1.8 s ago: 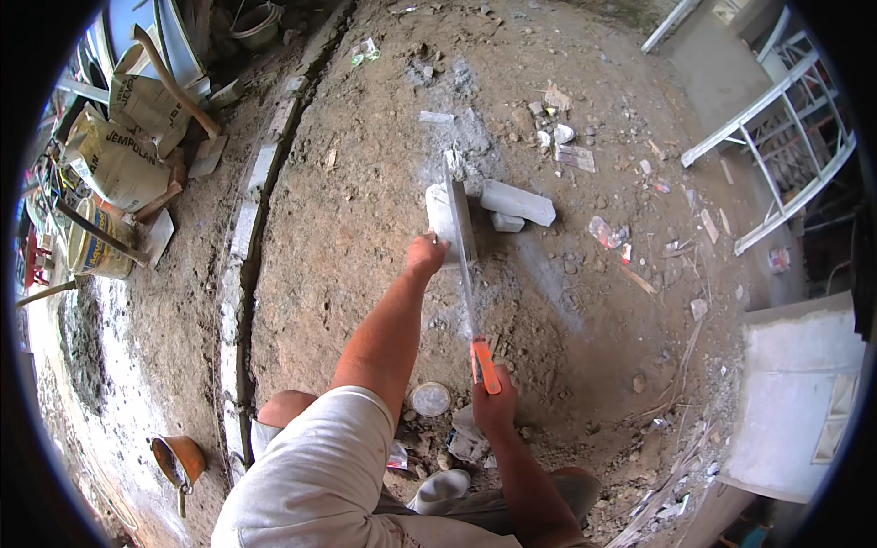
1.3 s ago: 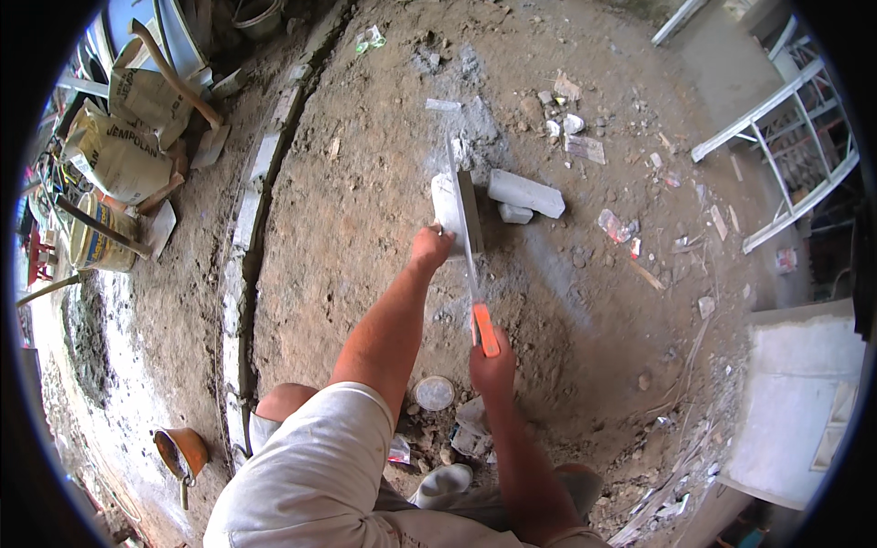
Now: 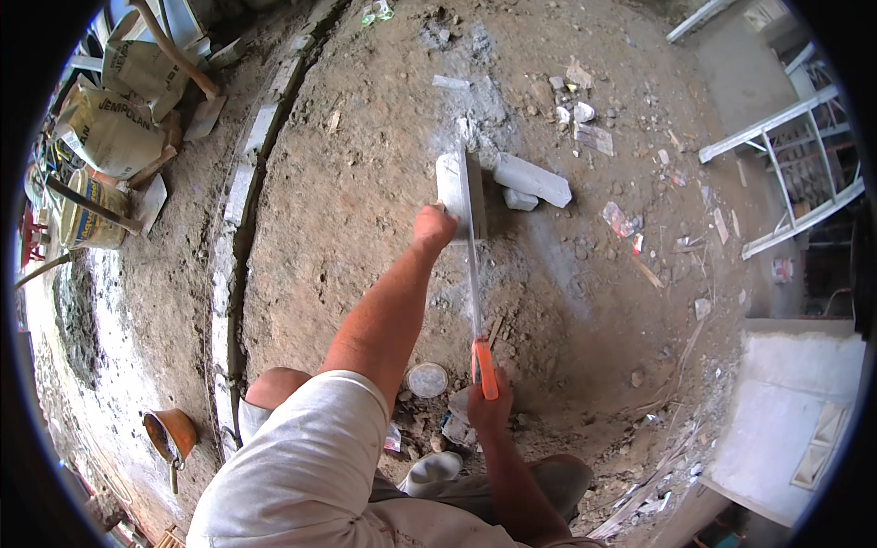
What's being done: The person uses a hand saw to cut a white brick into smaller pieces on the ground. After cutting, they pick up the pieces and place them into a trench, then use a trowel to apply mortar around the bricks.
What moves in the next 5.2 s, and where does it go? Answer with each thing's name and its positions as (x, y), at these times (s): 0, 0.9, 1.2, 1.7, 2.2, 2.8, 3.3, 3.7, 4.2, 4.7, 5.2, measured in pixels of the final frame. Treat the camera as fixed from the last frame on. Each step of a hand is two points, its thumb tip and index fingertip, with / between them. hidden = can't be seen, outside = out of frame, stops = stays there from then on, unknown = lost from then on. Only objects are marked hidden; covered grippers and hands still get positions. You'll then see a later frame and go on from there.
hand saw with orange handle: (476, 295) (479, 311) (475, 237) (475, 227) (473, 233) (468, 273) (469, 283) (473, 246) (475, 239) (477, 315) (478, 310)
right hand: (477, 374)/(485, 360) (481, 387)/(488, 374) (479, 315)/(486, 304) (478, 305)/(487, 297) (477, 312)/(489, 297) (473, 364)/(481, 354) (470, 377)/(480, 366) (478, 326)/(484, 311) (482, 323)/(488, 318) (483, 396)/(485, 381) (482, 401)/(488, 383)

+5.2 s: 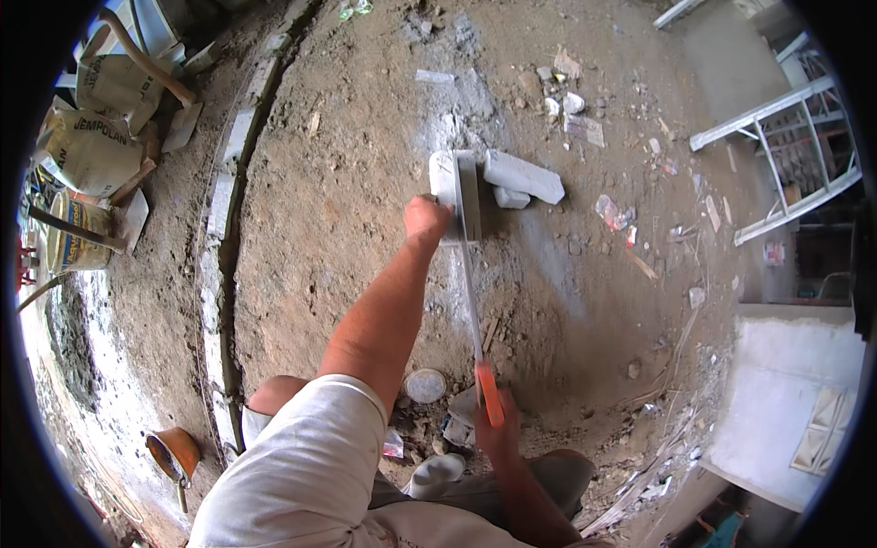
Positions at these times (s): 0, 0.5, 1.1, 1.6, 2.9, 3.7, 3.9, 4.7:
hand saw with orange handle: (473, 315) (470, 298) (463, 249) (470, 266) (468, 239) (477, 288) (470, 266) (471, 256)
right hand: (481, 406)/(487, 388) (478, 385)/(486, 365) (471, 328)/(479, 310) (477, 347)/(484, 334) (484, 316)/(481, 310) (491, 364)/(492, 354) (480, 347)/(490, 329) (481, 329)/(489, 313)

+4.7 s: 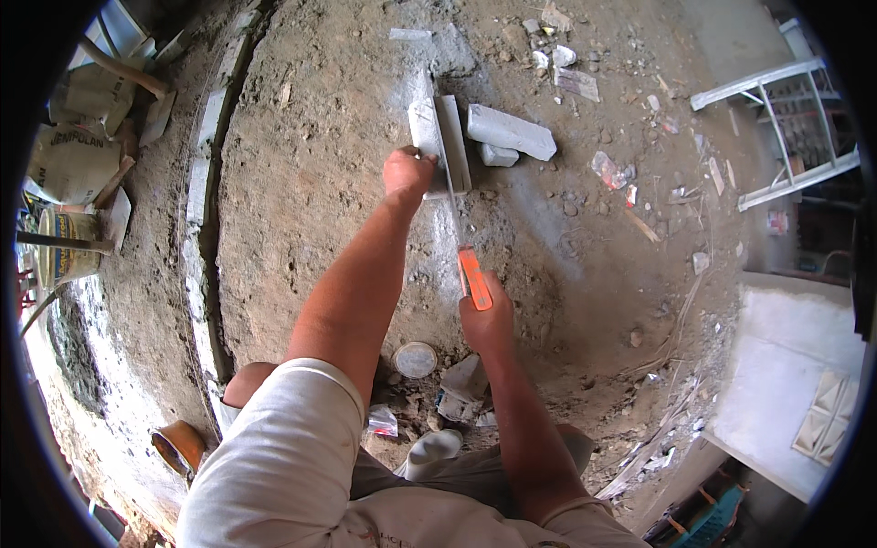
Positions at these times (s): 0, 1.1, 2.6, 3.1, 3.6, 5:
hand saw with orange handle: (455, 219) (469, 296) (531, 322) (501, 270) (481, 264) (484, 251)
left hand: (431, 157)/(417, 154) (432, 155)/(417, 152) (431, 160)/(408, 119) (426, 132)/(408, 112) (429, 130)/(412, 118) (426, 115)/(423, 125)
right hand: (469, 299)/(477, 281) (483, 404)/(491, 388) (528, 429)/(533, 421) (514, 413)/(522, 408) (496, 399)/(506, 392) (522, 397)/(527, 379)

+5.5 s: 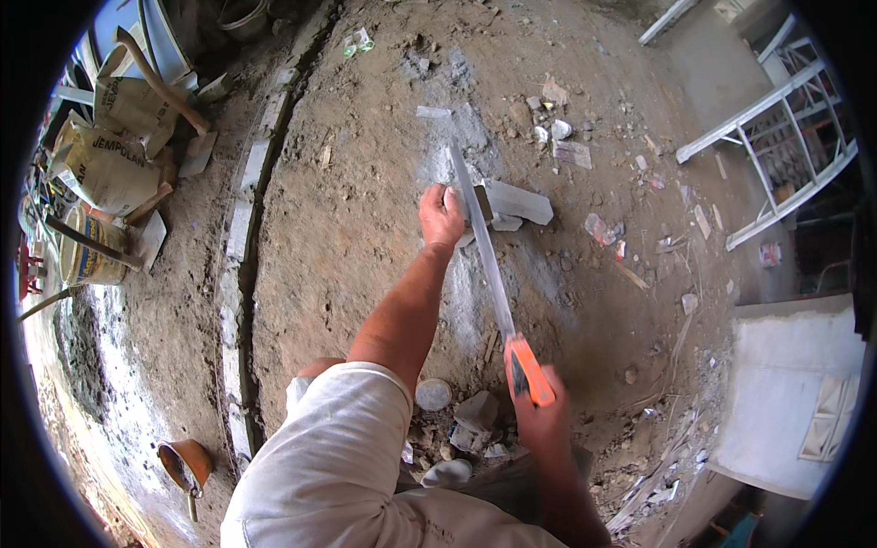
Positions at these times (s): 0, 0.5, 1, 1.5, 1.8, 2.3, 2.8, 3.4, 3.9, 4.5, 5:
hand saw with orange handle: (496, 288) (493, 282) (495, 295) (494, 292) (509, 333) (503, 317) (492, 304) (495, 292) (496, 297) (487, 283) (487, 344)
white brick: (469, 211) (465, 213) (467, 206) (463, 211) (472, 210) (474, 210) (472, 212) (470, 208) (470, 216) (459, 212) (466, 255)
left hand: (450, 193)/(447, 200) (448, 189)/(447, 194) (446, 175)/(442, 180) (445, 183)/(441, 192) (452, 184)/(447, 191) (455, 187)/(451, 194) (451, 187)/(445, 193) (453, 184)/(450, 195) (452, 185)/(448, 195) (462, 235)/(452, 198) (460, 249)/(451, 235)
right hand: (525, 395)/(531, 383) (523, 385)/(529, 370) (517, 396)/(527, 383) (520, 391)/(528, 380) (535, 439)/(540, 428) (527, 416)/(532, 405) (517, 404)/(523, 395) (507, 382)/(519, 376) (519, 392)/(529, 380) (505, 376)/(516, 365) (494, 423)/(509, 416)

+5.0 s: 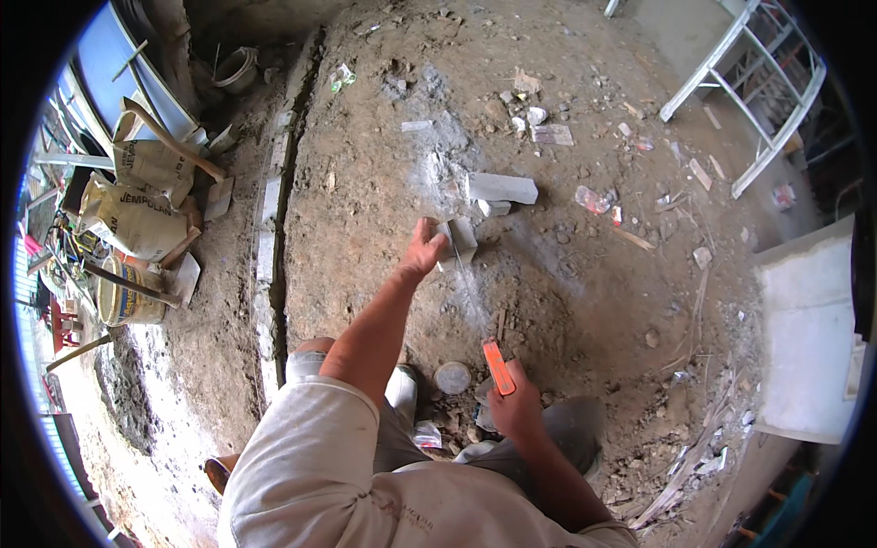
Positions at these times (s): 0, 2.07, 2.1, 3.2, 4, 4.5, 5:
hand saw with orange handle: (474, 312) (492, 334) (484, 314) (486, 326) (477, 313) (491, 343) (489, 329)
left hand: (446, 237)/(437, 227) (443, 223)/(439, 231) (445, 226)/(441, 233) (439, 213)/(434, 223) (434, 214)/(431, 221) stops
right hand: (493, 387)/(505, 378) (519, 403)/(523, 388) (517, 396)/(521, 380) (517, 415)/(523, 402) (508, 396)/(513, 382) (519, 424)/(525, 411) (518, 412)/(525, 396)

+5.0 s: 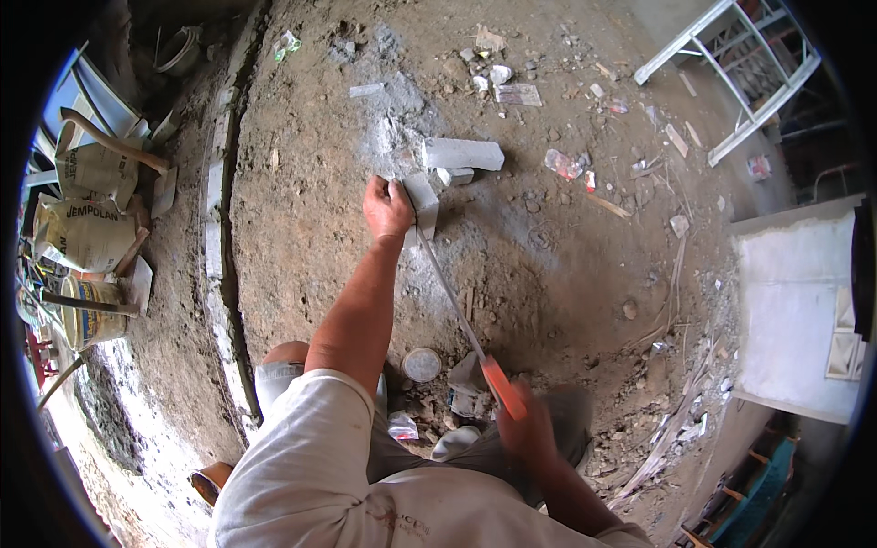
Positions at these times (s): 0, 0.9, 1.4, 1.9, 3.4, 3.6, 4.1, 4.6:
hand saw with orange handle: (462, 318) (445, 286) (437, 286) (462, 330) (452, 308) (457, 306) (458, 299) (502, 348)
white brick: (417, 207) (414, 204) (407, 203) (409, 199) (397, 194) (399, 193) (397, 195) (375, 214)
left hand: (393, 182)/(390, 190) (391, 175)/(388, 184) (382, 168)/(378, 176) (379, 160)/(375, 169) (364, 148)/(362, 159) (364, 147)/(363, 159) (355, 150)/(353, 167) (356, 170)/(321, 190)
right hand: (500, 407)/(507, 389) (478, 361)/(484, 341) (476, 371)/(480, 355) (501, 414)/(503, 398) (495, 386)/(497, 374) (495, 378)/(496, 366) (500, 372)/(504, 360) (536, 402)/(540, 391)

